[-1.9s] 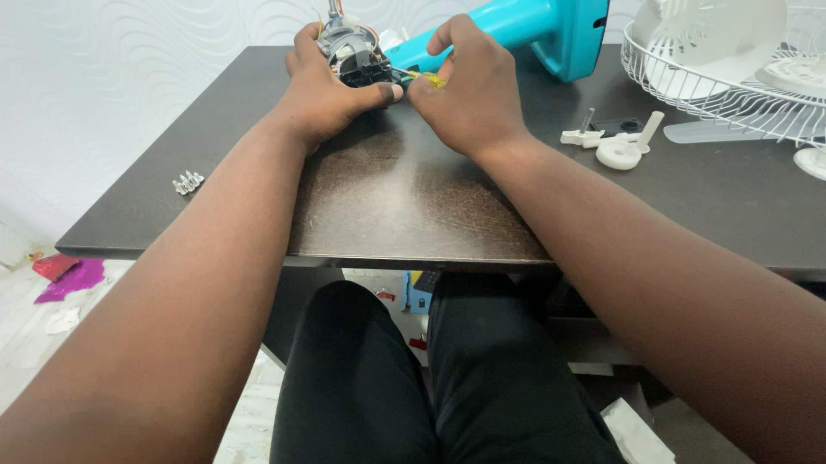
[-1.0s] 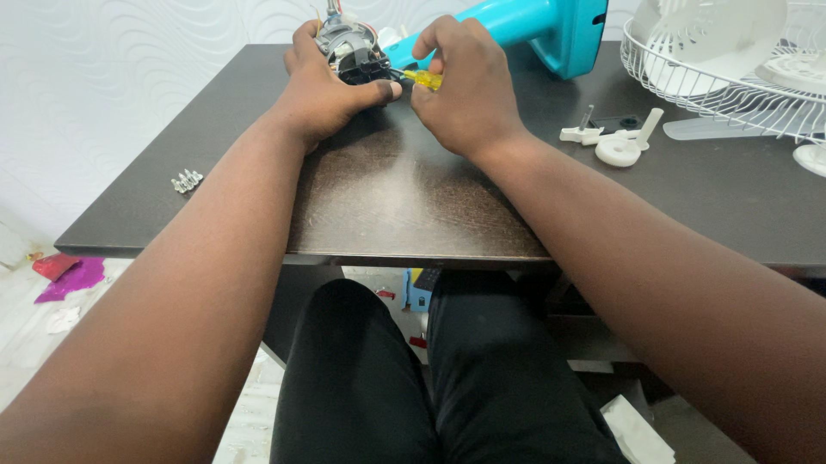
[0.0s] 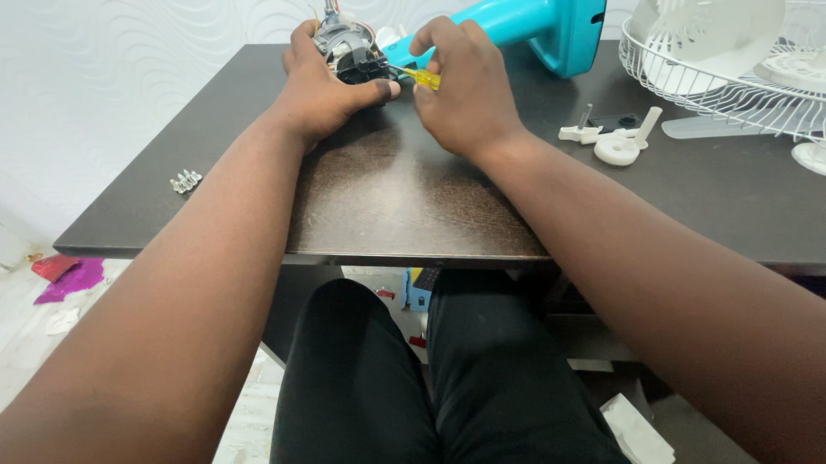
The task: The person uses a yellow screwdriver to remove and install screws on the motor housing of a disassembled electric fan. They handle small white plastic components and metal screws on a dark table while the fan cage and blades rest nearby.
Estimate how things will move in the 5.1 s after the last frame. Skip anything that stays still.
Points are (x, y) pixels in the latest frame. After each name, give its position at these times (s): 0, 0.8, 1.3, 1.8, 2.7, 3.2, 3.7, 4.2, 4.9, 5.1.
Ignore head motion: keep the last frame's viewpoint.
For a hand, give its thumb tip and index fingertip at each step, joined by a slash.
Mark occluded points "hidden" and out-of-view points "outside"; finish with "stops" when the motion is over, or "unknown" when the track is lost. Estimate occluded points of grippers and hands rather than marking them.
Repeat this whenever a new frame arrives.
yellow screwdriver: (425, 79) (413, 76) (406, 76) (430, 73) (422, 46) (397, 35) (402, 43) (420, 72) (431, 72) (434, 72)
right hand: (420, 82)/(420, 48) (424, 72)/(431, 57) (417, 76)/(428, 55) (419, 76)/(429, 47) (402, 64)/(411, 75) (390, 60)/(396, 71) (391, 61)/(401, 71) (394, 65)/(405, 74) (408, 54)/(404, 75) (415, 50)/(404, 51)

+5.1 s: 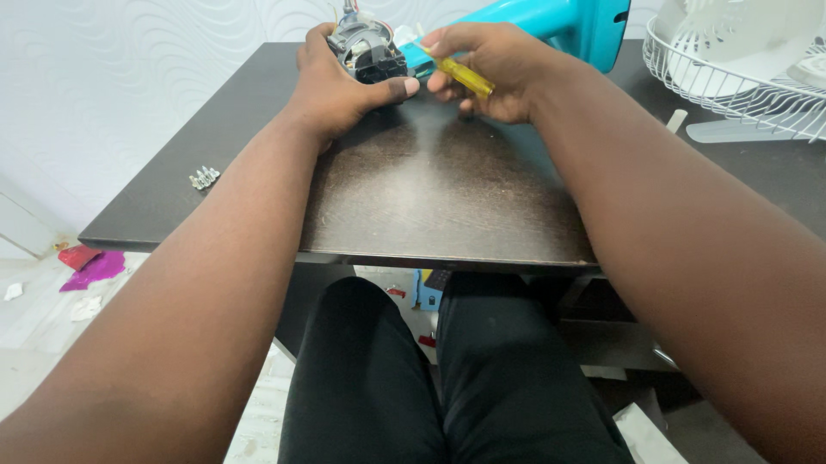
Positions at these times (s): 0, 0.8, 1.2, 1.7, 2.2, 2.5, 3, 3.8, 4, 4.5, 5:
yellow screwdriver: (454, 70) (450, 80) (454, 81) (455, 84) (454, 86) (454, 87) (455, 90) (453, 99) (477, 107) (465, 117) (467, 115)
left hand: (407, 91)/(326, 25) (409, 91)/(326, 24) (406, 91)/(324, 23) (408, 91)/(324, 23) (406, 91)/(323, 22) (408, 91)/(323, 23) (407, 93)/(324, 23) (407, 91)/(323, 23) (407, 90)/(323, 22) (410, 95)/(328, 22) (411, 103)/(344, 20)
right hand: (435, 47)/(424, 48) (432, 64)/(427, 76) (432, 61)/(427, 72) (434, 66)/(436, 73) (433, 67)/(437, 74) (431, 68)/(436, 73) (421, 79)/(429, 73) (425, 88)/(421, 68) (425, 65)/(425, 69) (414, 57)/(415, 65) (416, 69)/(427, 72)

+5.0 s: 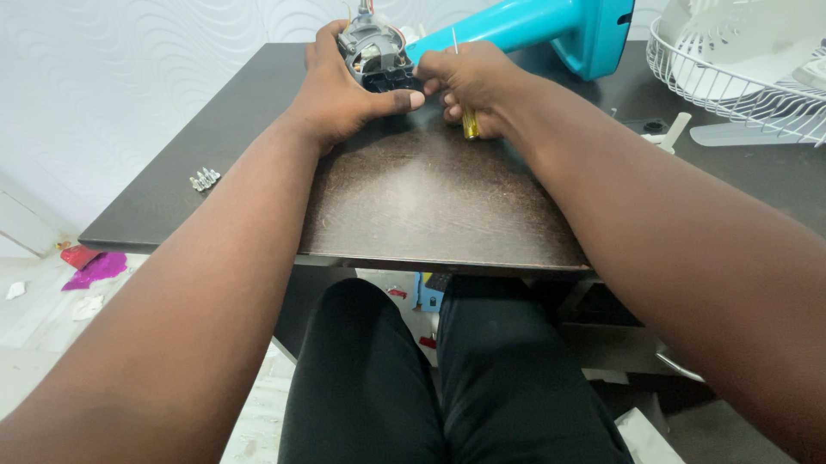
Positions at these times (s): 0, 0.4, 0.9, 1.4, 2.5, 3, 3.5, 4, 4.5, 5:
yellow screwdriver: (469, 117) (470, 113) (468, 109) (466, 111) (460, 124) (451, 129) (449, 131) (450, 132) (451, 129) (421, 81)
small metal screw: hidden hidden hidden hidden hidden hidden (184, 154) (200, 175) hidden hidden
left hand: (413, 106)/(346, 22) (412, 96)/(326, 24) (414, 98)/(326, 17) (412, 92)/(327, 11) (343, 84)/(341, 84) (267, 157)/(274, 158) (178, 147)/(175, 143) (185, 163)/(189, 165) (187, 134)/(185, 130) (405, 90)/(394, 105)
right hand: (418, 71)/(429, 75) (424, 64)/(429, 69) (418, 64)/(425, 55) (415, 59)/(422, 49) (408, 54)/(413, 56) (401, 55)/(404, 59) (395, 61)/(402, 69) (397, 61)/(403, 71) (406, 54)/(408, 69) (440, 3)/(404, 56)

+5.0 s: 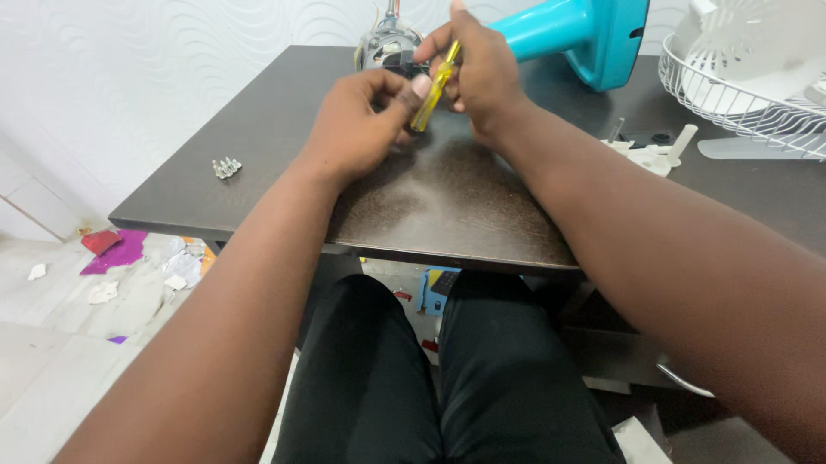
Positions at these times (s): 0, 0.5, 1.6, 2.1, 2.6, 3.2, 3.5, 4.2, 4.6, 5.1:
yellow screwdriver: (440, 80) (409, 84) (376, 118) (378, 119) (375, 118) (374, 118) (375, 120) (374, 120) stops
left hand: (424, 88)/(412, 103) (405, 102)/(396, 115) (387, 127)/(359, 137) (387, 131)/(359, 134) (393, 125)/(362, 136) (387, 127)/(359, 134) (385, 131)/(358, 136) (384, 131)/(353, 125) (382, 128)/(356, 123) (382, 121)/(363, 125)
right hand: (462, 4)/(424, 55) (437, 19)/(417, 60) (399, 76)/(424, 68) (394, 60)/(423, 65) (411, 59)/(402, 93) (416, 61)/(406, 97) (414, 60)/(404, 97) (417, 58)/(425, 98) (412, 66)/(405, 99) (410, 66)/(404, 98)

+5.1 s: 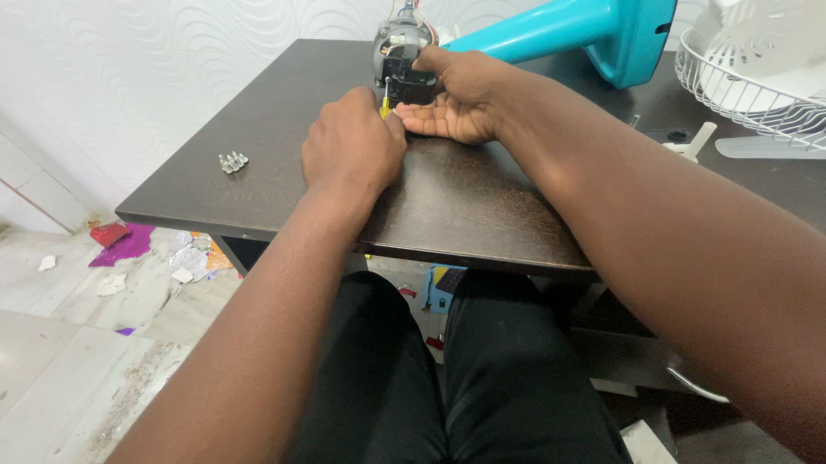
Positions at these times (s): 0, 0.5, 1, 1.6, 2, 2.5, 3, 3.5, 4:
left hand: (392, 117)/(373, 120) (391, 99)/(370, 127) (398, 114)/(372, 120) (390, 104)/(375, 129) (399, 117)/(368, 113) stops
right hand: (421, 61)/(414, 93) (421, 58)/(409, 92) (426, 57)/(421, 92) (408, 51)/(416, 87) (405, 74)/(429, 95) (400, 73)/(435, 89) (401, 81)/(438, 72) (393, 85)/(447, 62) (391, 87)/(446, 59)

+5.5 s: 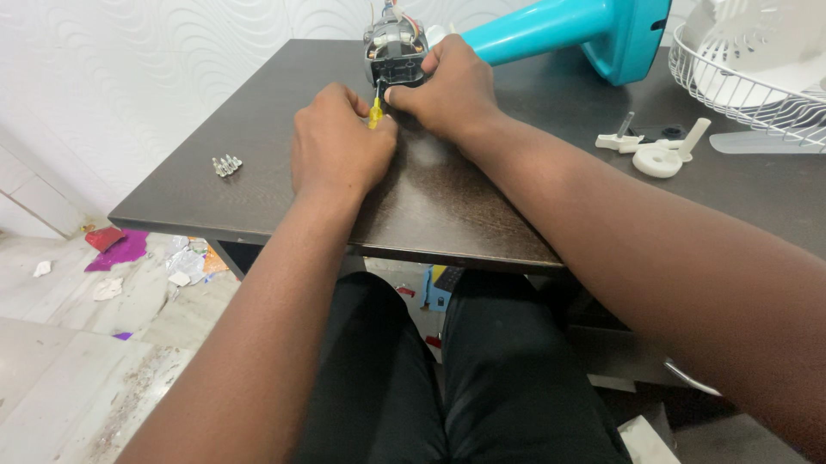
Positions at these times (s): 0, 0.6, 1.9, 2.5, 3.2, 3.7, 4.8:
left hand: (384, 119)/(359, 116) (387, 118)/(358, 116) (373, 105)/(360, 120) (374, 110)/(357, 123) (382, 105)/(358, 118) (380, 113)/(365, 115) (384, 113)/(354, 106)

